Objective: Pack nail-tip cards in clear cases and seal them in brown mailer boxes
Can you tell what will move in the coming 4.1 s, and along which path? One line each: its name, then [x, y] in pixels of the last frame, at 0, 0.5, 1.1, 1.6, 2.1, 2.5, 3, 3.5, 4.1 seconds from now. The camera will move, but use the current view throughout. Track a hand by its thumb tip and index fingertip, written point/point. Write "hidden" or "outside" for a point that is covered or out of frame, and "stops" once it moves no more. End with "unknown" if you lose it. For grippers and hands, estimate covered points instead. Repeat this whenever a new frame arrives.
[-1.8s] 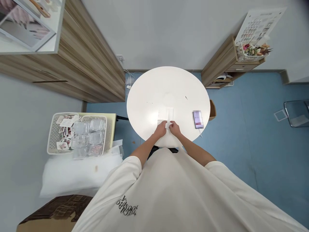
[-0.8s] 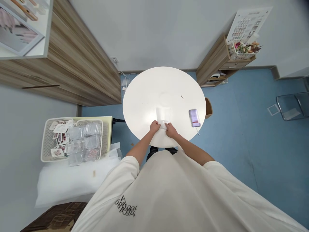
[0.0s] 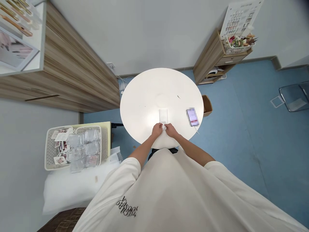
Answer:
clear case in white foam wrap: [164, 117] [163, 117] [162, 119] [162, 120] [150, 120] [134, 120] stops
left hand: [160, 128]/[163, 126] [163, 130]/[166, 125] [160, 124]/[159, 121] [161, 132]/[164, 124] [148, 131]/[150, 122] [132, 131]/[133, 121] [131, 129]/[133, 122] [141, 141]/[141, 132] [143, 173]/[141, 163]
right hand: [168, 129]/[164, 125] [169, 132]/[164, 125] [165, 123]/[164, 122] [167, 122]/[165, 120] [154, 125]/[152, 120] [138, 126]/[135, 120] [140, 126]/[138, 121] [151, 136]/[149, 132] [151, 165]/[147, 159]

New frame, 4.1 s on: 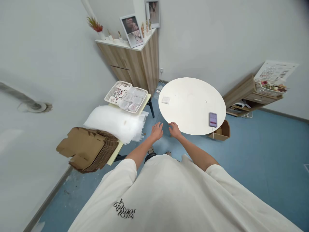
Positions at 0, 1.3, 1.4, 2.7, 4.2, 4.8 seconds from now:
brown cardboard mailer box: [81, 146] [85, 145] [85, 145] [73, 144] [165, 105] [186, 109]
left hand: [162, 130]/[163, 124] [93, 160]/[90, 157] [93, 160]/[91, 157] [71, 167]/[77, 157] [162, 117]/[164, 110] [182, 117]/[183, 114]
right hand: [170, 128]/[168, 124] [97, 154]/[98, 149] [97, 154]/[98, 149] [95, 148]/[90, 142] [176, 115]/[174, 105] [192, 121]/[191, 114]

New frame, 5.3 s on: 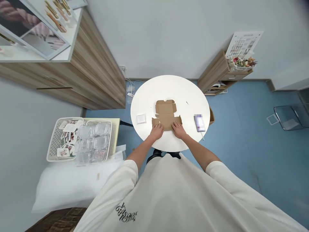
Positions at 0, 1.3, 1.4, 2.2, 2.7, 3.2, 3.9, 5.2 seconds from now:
left hand: [162, 131]/[163, 126] [167, 127]/[168, 120] [168, 127]/[168, 119] [168, 127]/[168, 122] [157, 126]/[155, 119] [161, 126]/[161, 118] [163, 128]/[162, 126] [162, 128]/[163, 117]
right hand: [174, 130]/[172, 124] [175, 110]/[173, 111] [177, 109]/[175, 113] [171, 126]/[172, 115] [172, 127]/[172, 116] [172, 127]/[172, 116] [172, 127]/[171, 115] [181, 124]/[182, 119]

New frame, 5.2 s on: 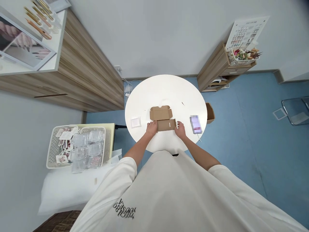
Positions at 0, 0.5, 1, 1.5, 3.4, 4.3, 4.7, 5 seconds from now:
clear case in white foam wrap: [136, 122] [136, 122] [136, 122] [136, 122] [164, 126] [161, 126] stops
left hand: [157, 131]/[157, 121] [157, 131]/[158, 121] [157, 131]/[158, 120] [156, 131]/[158, 120] [162, 125]/[164, 121] [154, 120]/[148, 115] [154, 118]/[154, 115] [153, 116]/[154, 116]
right hand: [176, 128]/[177, 122] [171, 126]/[170, 125] [168, 129]/[169, 128] [168, 130]/[165, 120] [168, 130]/[166, 120] [168, 129]/[167, 121] [170, 116]/[171, 112] [171, 115]/[168, 115]

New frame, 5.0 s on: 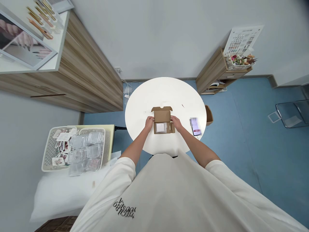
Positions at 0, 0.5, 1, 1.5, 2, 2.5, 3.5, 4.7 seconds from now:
brown cardboard mailer box: [163, 121] [164, 124] [163, 129] [163, 129] [162, 128] [162, 125] [162, 122] [162, 122]
left hand: [153, 117]/[154, 118] [149, 115]/[155, 118] [156, 129]/[155, 126] [157, 132]/[156, 129] [157, 134]/[157, 128] [158, 132]/[156, 125] [154, 123]/[155, 119] [155, 130]/[154, 119]
right hand: [172, 117]/[169, 117] [177, 114]/[170, 117] [172, 127]/[172, 126] [168, 130]/[170, 128] [169, 132]/[168, 125] [169, 130]/[168, 125] [172, 123]/[170, 118] [168, 128]/[170, 119]

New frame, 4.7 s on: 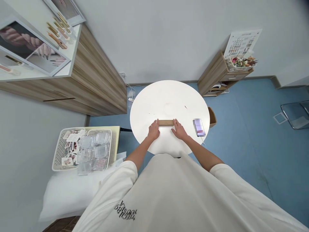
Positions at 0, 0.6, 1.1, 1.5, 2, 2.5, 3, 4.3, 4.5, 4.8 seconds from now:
brown cardboard mailer box: [166, 122] [166, 127] [165, 129] [167, 128] [194, 123] [233, 121] [233, 118] hidden hidden hidden
left hand: [159, 131]/[158, 120] [158, 134]/[156, 125] [159, 135]/[156, 127] [163, 135]/[159, 125] [190, 131]/[188, 121] [229, 126]/[228, 115] [226, 124]/[224, 114] [160, 148]/[156, 139] [154, 149]/[150, 141] [145, 154]/[142, 147]
right hand: [172, 128]/[174, 120] [175, 127]/[175, 125] [173, 132]/[174, 129] [174, 132]/[173, 130] [203, 129]/[204, 124] [241, 129]/[242, 125] [236, 128]/[233, 125] [170, 146]/[167, 143] [164, 145]/[162, 142] [156, 146]/[153, 144]

